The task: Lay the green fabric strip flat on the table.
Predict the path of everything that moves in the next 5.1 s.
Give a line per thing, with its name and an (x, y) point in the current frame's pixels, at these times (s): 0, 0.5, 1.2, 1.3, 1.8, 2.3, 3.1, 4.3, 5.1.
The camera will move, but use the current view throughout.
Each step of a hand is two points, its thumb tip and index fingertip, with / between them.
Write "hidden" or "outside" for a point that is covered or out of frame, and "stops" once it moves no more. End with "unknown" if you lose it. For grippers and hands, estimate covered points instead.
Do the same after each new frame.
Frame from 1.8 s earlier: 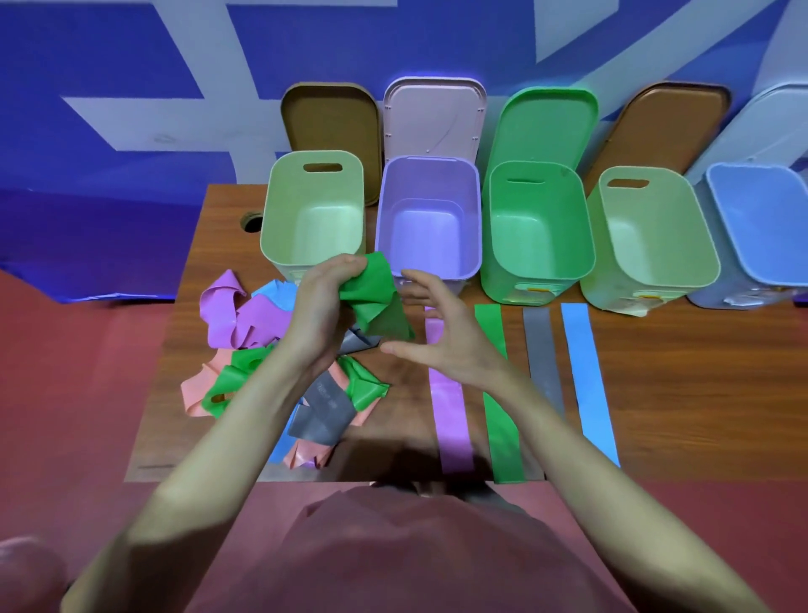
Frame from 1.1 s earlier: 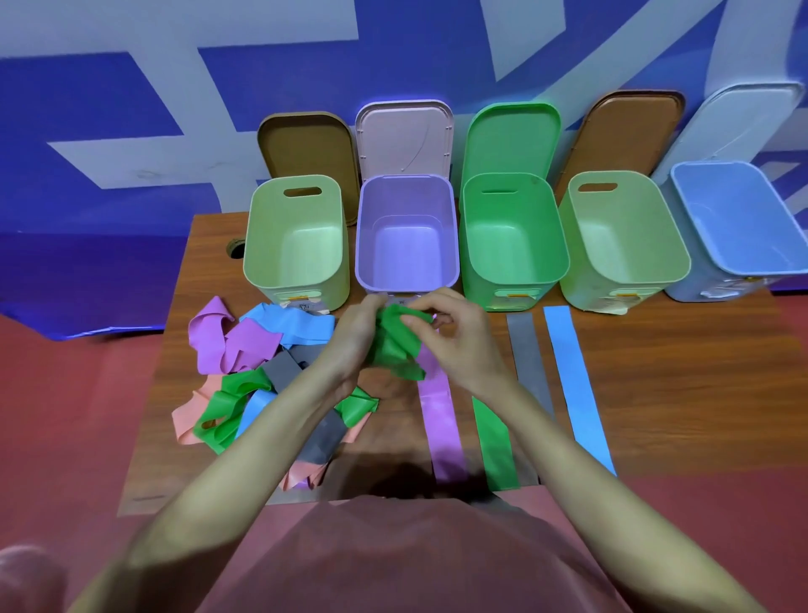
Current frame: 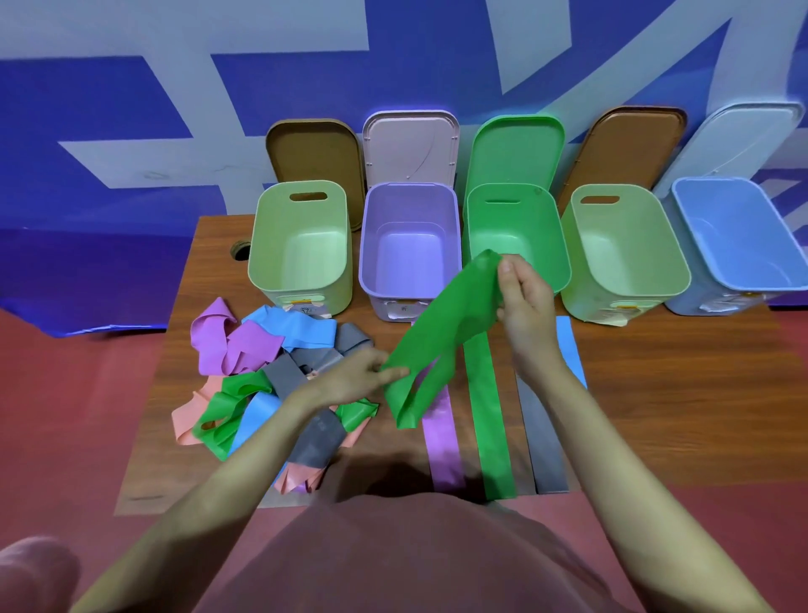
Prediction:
green fabric strip: (444, 329) (454, 350) (439, 362) (437, 354) (434, 332) (429, 347) (430, 342) (465, 366) (493, 401)
left hand: (410, 372)/(386, 391) (377, 358)/(386, 369) (385, 340)/(383, 319) (379, 326)/(377, 313) (346, 282)/(364, 287) (333, 282)/(348, 276) (333, 265)/(332, 264) (431, 285)/(442, 291) (464, 320)/(466, 322)
right hand: (497, 261)/(484, 280) (529, 325)/(523, 321) (484, 363)/(488, 359) (489, 363)/(490, 361) (492, 373)/(490, 369) (500, 394)/(486, 380) (516, 381)/(483, 380) (507, 436)/(504, 440) (511, 486)/(517, 494)

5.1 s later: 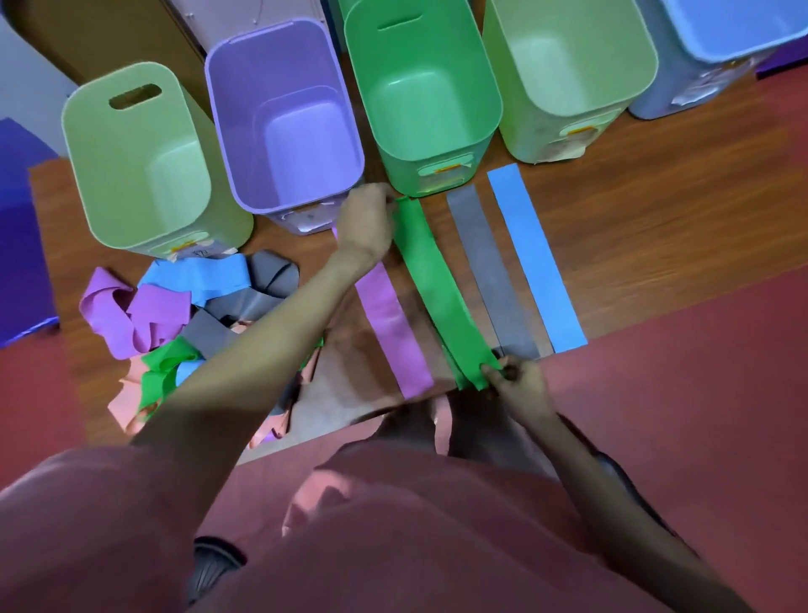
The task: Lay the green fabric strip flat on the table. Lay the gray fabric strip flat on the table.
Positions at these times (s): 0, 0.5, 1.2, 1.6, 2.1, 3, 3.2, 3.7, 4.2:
gray fabric strip: (215, 336) (215, 336) (215, 336) (215, 336) (243, 383) (233, 356) (241, 343) (331, 369) (429, 327)
left hand: (387, 207)/(391, 208) (395, 204)/(401, 202) (396, 207)/(394, 199) (320, 276)/(323, 267) (229, 346)/(241, 329) (214, 360)/(218, 344) (199, 350)/(196, 334) (283, 341)/(305, 342) (354, 287)/(353, 270)
right hand: (482, 370)/(488, 378) (471, 367)/(475, 375) (467, 359)/(499, 345) (412, 346)/(415, 327) (283, 403)/(291, 366) (258, 379)/(252, 347) (270, 362)/(265, 331) (362, 389)/(366, 369) (480, 355)/(510, 363)

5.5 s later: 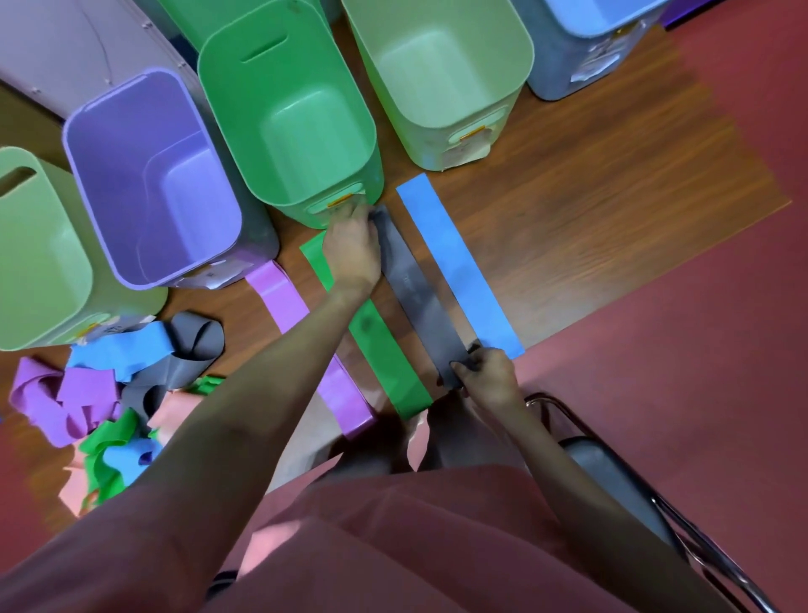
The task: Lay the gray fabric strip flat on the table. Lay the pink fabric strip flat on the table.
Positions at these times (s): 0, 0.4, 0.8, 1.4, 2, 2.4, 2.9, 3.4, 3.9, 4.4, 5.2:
gray fabric strip: (419, 297) (420, 298) (412, 295) (403, 292) (412, 300) stops
pink fabric strip: (174, 411) (174, 411) (174, 411) (174, 411) (183, 411) (158, 429) outside outside outside (78, 404) (141, 433)
left hand: (365, 221)/(370, 215) (367, 224)/(367, 213) (361, 244)/(357, 222) (251, 340)/(252, 317) (192, 426)/(164, 425) (132, 424)/(135, 430) outside outside outside (40, 419)/(17, 394) (10, 439)/(28, 407)
right hand: (454, 364)/(460, 373) (455, 365)/(465, 374) (453, 365)/(464, 369) (416, 365)/(437, 346) (266, 429)/(260, 397) (245, 436)/(217, 389) (193, 472)/(169, 438) (130, 416)/(112, 371) (48, 386)/(42, 385) (92, 340)/(93, 350) (131, 377)/(59, 389)

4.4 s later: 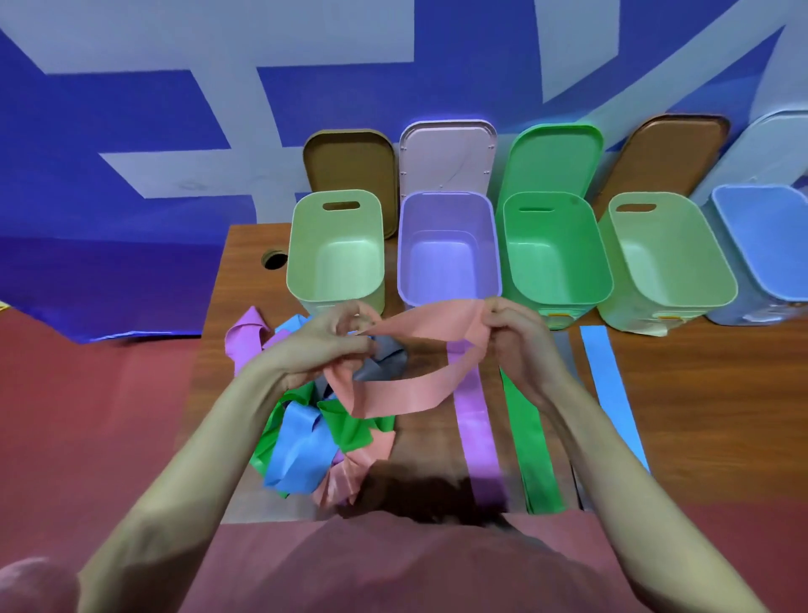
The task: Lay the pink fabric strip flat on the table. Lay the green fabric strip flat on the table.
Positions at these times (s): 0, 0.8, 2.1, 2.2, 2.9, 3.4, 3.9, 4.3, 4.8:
pink fabric strip: (414, 354) (477, 391) (440, 340) (438, 363) (434, 425) (435, 418) (435, 421) (430, 415) (437, 437)
left hand: (382, 351)/(381, 329) (477, 350)/(483, 338) (407, 260)/(416, 261) (392, 265)/(401, 266) (406, 334)/(411, 336) (415, 338)/(422, 336) (424, 338)/(424, 336) (389, 359)/(392, 355) (349, 436)/(349, 416)
right hand: (482, 321)/(483, 327) (469, 354)/(435, 338) (444, 424)/(447, 408) (449, 435)/(450, 422) (453, 500)/(451, 506) (438, 478)/(437, 477) (432, 479)/(438, 493) (429, 459)/(447, 461) (375, 425)/(379, 407)

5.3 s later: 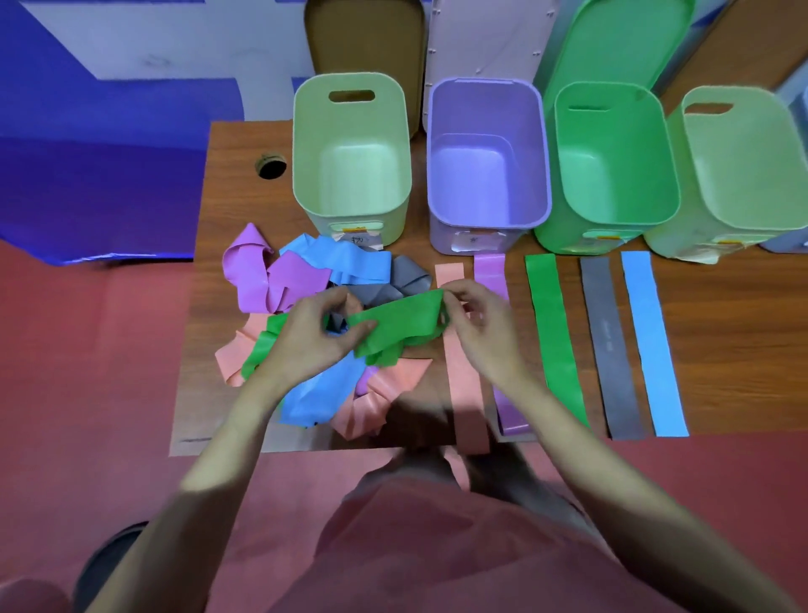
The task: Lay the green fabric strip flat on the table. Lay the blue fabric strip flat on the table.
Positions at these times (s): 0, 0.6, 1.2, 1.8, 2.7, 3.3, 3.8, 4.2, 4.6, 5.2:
green fabric strip: (398, 325) (467, 297) (591, 311) (633, 279) (575, 357) (613, 365) (611, 350) (598, 347) stops
left hand: (373, 322)/(357, 325) (416, 299)/(402, 292) (512, 263)/(493, 251) (613, 208)/(597, 225) (469, 253)/(474, 266) (550, 266)/(549, 268) (542, 253)/(541, 255) (528, 260)/(532, 257) (525, 262)/(530, 254) (536, 275)/(532, 265)
right hand: (447, 297)/(437, 297) (526, 245)/(509, 245) (569, 305)/(571, 295) (537, 328)/(529, 291) (572, 412)/(580, 421) (597, 453)/(603, 458) (580, 434)/(586, 442) (567, 432)/(573, 442) (567, 434)/(571, 444) (579, 425)/(580, 416)

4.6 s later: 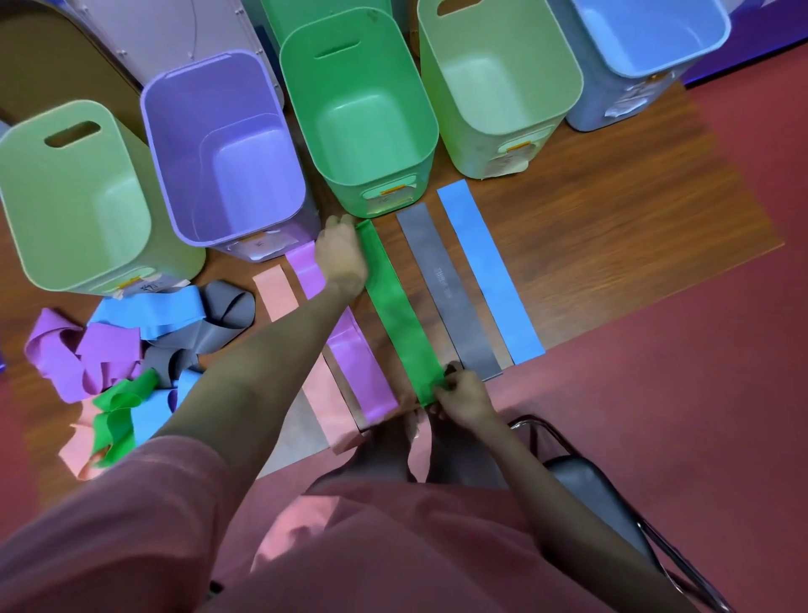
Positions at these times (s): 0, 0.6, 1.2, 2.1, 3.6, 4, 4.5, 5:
green fabric strip: (401, 311) (391, 314) (392, 336) stops
blue fabric strip: (149, 311) (149, 311) (149, 311) (158, 298) (212, 261) (285, 263) (367, 266) (363, 301)
left hand: (339, 238)/(346, 226) (344, 251)/(341, 241) (178, 354)/(171, 328) (92, 310)/(102, 313) (61, 274)/(85, 274) (235, 293)/(257, 303) (309, 332)/(327, 330) (233, 300)/(233, 317)
right hand: (435, 392)/(436, 404) (430, 386)/(438, 373) (305, 401)/(301, 367) (226, 359)/(225, 321) (132, 315)/(69, 249) (130, 288)/(83, 249) (312, 187)/(320, 167) (434, 281)/(442, 278)

